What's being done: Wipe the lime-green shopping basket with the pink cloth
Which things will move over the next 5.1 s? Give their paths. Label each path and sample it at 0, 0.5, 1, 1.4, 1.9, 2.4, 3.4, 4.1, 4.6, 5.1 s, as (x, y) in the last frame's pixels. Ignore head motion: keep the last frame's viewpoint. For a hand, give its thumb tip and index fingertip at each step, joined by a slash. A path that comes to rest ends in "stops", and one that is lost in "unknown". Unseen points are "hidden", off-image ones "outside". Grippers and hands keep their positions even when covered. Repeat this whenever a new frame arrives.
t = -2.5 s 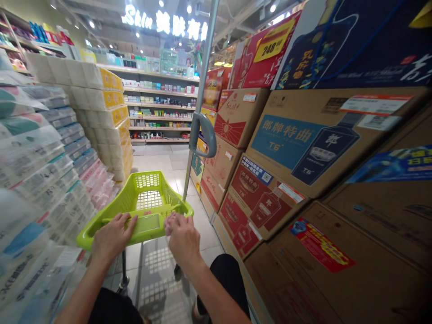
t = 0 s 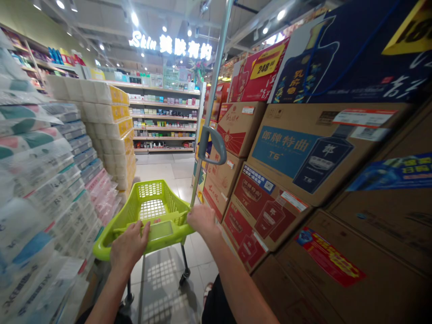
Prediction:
pink cloth: hidden (184, 231) (196, 223) (203, 219) (200, 218) (191, 227) (191, 216) (184, 213) (197, 226) (195, 222)
left hand: (148, 225)/(143, 231) (142, 226)/(138, 230) (152, 225)/(145, 232) (152, 225)/(146, 230) (152, 224)/(146, 227) (152, 223)/(146, 228) (151, 227)/(147, 233) (148, 236)/(147, 245) (151, 238)/(150, 247) (153, 240)/(151, 248)
right hand: (191, 215)/(192, 219) (182, 247)/(178, 228) (196, 231)/(194, 217) (204, 221)/(203, 212) (199, 222)/(198, 212) (191, 232)/(195, 222) (188, 225)/(182, 216) (181, 219)/(176, 216) (174, 218)/(170, 220) (171, 217)/(169, 219)

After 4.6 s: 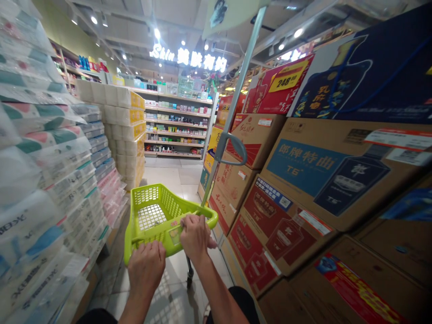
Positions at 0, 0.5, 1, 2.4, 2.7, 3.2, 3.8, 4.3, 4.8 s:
lime-green shopping basket cart: (157, 219) (155, 220) (154, 220) (166, 213) (170, 213) (169, 210) (169, 210) (170, 210) (172, 212)
pink cloth: (208, 238) (205, 233) (211, 231) (184, 231) (180, 237) (178, 234) (176, 241) (169, 244) (185, 229)
left hand: (161, 244)/(158, 253) (162, 247)/(159, 255) (159, 247)/(156, 258) (163, 245)/(161, 244) (167, 240)/(164, 241) (167, 232)/(161, 238) (177, 221)/(169, 212) (177, 218)/(172, 211) (176, 220)/(174, 214)
right hand: (184, 226)/(181, 228) (180, 225)/(179, 226) (186, 220)/(184, 223) (184, 240)/(177, 230) (179, 244)/(173, 234) (176, 246)/(170, 235) (175, 244)/(172, 240) (177, 237)/(179, 234) (183, 238)/(184, 227)

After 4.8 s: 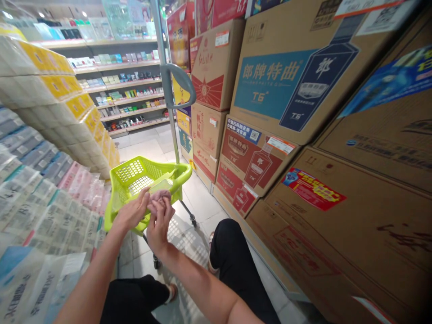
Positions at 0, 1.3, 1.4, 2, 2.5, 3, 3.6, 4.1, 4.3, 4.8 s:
lime-green shopping basket cart: (143, 188) (143, 186) (138, 190) (138, 202) (131, 212) (130, 218) (129, 214) (131, 214) (130, 215) (130, 218)
pink cloth: (159, 199) (167, 189) (170, 184) (188, 188) (188, 182) (192, 193) (189, 202) (195, 191) (192, 194) (187, 193)
left hand: (148, 194)/(148, 189) (163, 202)/(161, 208) (168, 206)/(167, 211) (156, 207)/(157, 215) (175, 214)/(168, 216) (177, 219)/(168, 220) (178, 215)/(169, 217) (183, 206)/(175, 210) (182, 205)/(175, 210) (182, 203)/(178, 206)
right hand: (159, 208)/(157, 198) (166, 193)/(158, 196) (174, 188)/(164, 192) (184, 193)/(177, 197) (192, 185)/(184, 190) (197, 195)/(188, 201) (194, 206)/(183, 206) (198, 195)/(189, 192) (194, 198)/(186, 195) (185, 201)/(179, 197)

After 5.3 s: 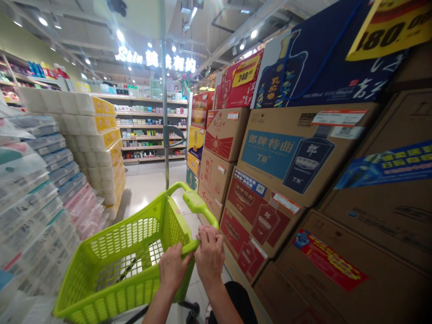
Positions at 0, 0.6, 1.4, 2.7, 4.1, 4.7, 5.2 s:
lime-green shopping basket cart: (125, 259) (121, 264) (118, 266) (119, 265) stops
pink cloth: (202, 235) (205, 231) (210, 223) (207, 236) (201, 243) (198, 244) (196, 239)
left hand: (189, 251)/(183, 253) (190, 252)/(180, 254) (184, 251)/(175, 256) (182, 256)/(172, 261) (181, 255)/(171, 260) (179, 255)/(171, 259) (176, 256)/(172, 258)
right hand: (202, 238)/(198, 230) (207, 237)/(202, 232) (213, 228)/(207, 222) (211, 225)/(207, 221) (193, 254)/(189, 242) (188, 254)/(183, 244) (183, 249)/(175, 242)

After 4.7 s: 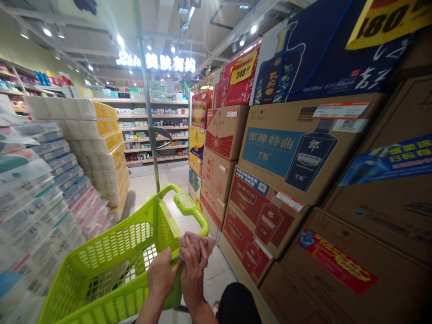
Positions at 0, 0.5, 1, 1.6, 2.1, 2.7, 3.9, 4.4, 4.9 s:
lime-green shopping basket cart: (119, 265) (119, 262) (123, 261) (123, 261) (129, 263) (129, 261) stops
pink cloth: (198, 244) (196, 239) (198, 224) (186, 235) (187, 233) (181, 238) (191, 256) (191, 255) (191, 252)
left hand: (180, 254)/(172, 258) (177, 256)/(173, 257) (154, 267)/(145, 272) (152, 269)/(143, 280) (161, 266)/(153, 278) (163, 265)/(154, 277) (162, 263)/(153, 274) stops
right hand: (188, 254)/(182, 243) (183, 249)/(174, 242) (194, 234)/(187, 226) (182, 243)/(174, 236) (184, 240)/(176, 235) (177, 244)/(172, 239) (189, 257)/(188, 251) (193, 255)/(191, 251) (194, 254)/(195, 245)

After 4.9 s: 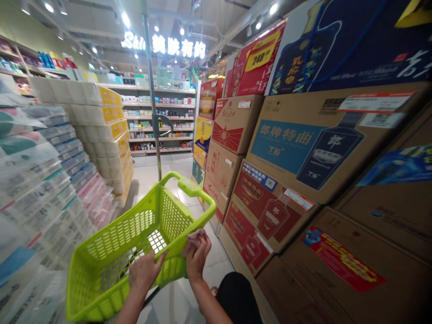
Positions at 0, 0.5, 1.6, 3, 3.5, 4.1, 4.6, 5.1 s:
lime-green shopping basket cart: (130, 248) (130, 249) (129, 248) (132, 246) (130, 248) (133, 244) (133, 242) (138, 239)
pink cloth: (193, 241) (196, 234) (196, 237) (194, 237) (193, 226) (175, 234) (168, 234) (187, 219)
left hand: (163, 251)/(154, 261) (163, 251)/(154, 261) (161, 251)/(152, 262) (162, 251)/(152, 261) (161, 251)/(151, 261) (162, 250)/(154, 255) (155, 257)/(147, 257) (147, 262)/(145, 259)
right hand: (196, 243)/(198, 235) (197, 239)/(198, 230) (199, 242)/(198, 235) (193, 240)/(193, 233) (193, 234)/(188, 222) (182, 240)/(174, 231) (174, 239)/(164, 230) (184, 231)/(176, 222)

